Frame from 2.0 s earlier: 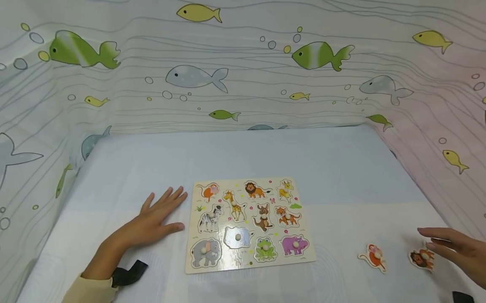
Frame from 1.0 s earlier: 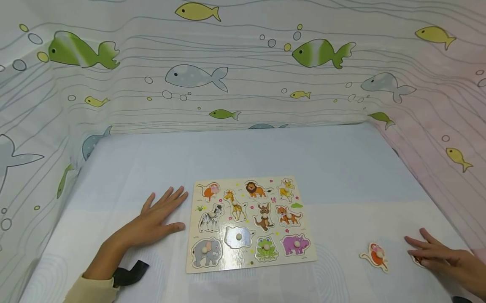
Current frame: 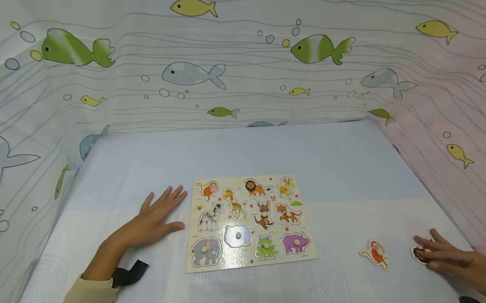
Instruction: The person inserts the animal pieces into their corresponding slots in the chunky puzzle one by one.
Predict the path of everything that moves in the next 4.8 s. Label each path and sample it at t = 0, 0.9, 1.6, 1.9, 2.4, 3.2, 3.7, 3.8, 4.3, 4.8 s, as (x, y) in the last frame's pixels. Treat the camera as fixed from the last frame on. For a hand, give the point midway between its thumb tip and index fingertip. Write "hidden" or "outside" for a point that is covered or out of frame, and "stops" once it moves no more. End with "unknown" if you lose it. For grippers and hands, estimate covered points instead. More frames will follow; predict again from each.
lion puzzle piece: (422, 255) (425, 256) (423, 257) (425, 258) (421, 235) (367, 197) (333, 194) (327, 194) (308, 188) (289, 186)
right hand: (419, 258) (422, 248) (422, 255) (424, 252) (424, 231) (369, 197) (334, 193) (329, 193) (308, 188) (288, 187)

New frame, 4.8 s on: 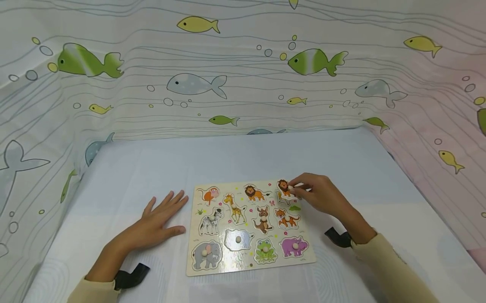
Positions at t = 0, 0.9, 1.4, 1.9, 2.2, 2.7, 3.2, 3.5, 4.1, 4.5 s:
lion puzzle piece: (287, 189) (263, 188) (258, 188) (256, 190) stops
right hand: (286, 190) (261, 190) (256, 189) (253, 191) (252, 192) (250, 194) (250, 194) (250, 195) (250, 195) (258, 179)

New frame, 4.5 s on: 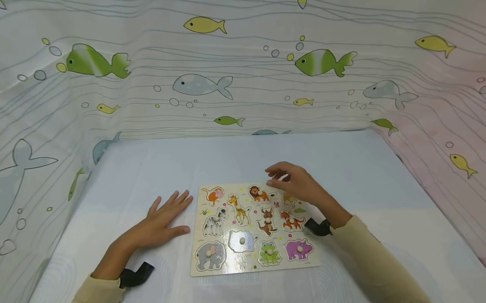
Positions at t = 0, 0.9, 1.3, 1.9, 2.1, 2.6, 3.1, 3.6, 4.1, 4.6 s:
monkey puzzle piece: hidden (380, 262) (380, 262) (380, 262) (380, 262) (380, 262) (381, 263) (385, 254) (388, 241) (362, 218)
right hand: (263, 180) (363, 214) (382, 239) (381, 261) (380, 258) (377, 259) (379, 261) (383, 250) (386, 237) (360, 217)

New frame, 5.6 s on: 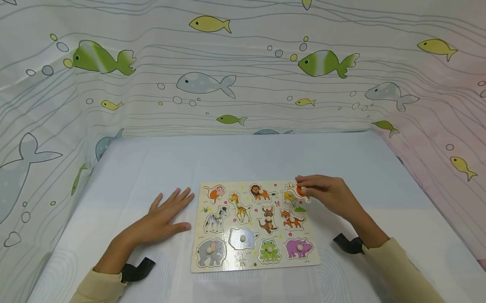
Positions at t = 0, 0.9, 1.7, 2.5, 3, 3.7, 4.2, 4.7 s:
monkey puzzle piece: (301, 191) (260, 182) (229, 185) (214, 192) stops
right hand: (296, 190) (256, 181) (222, 184) (208, 191) (207, 193) stops

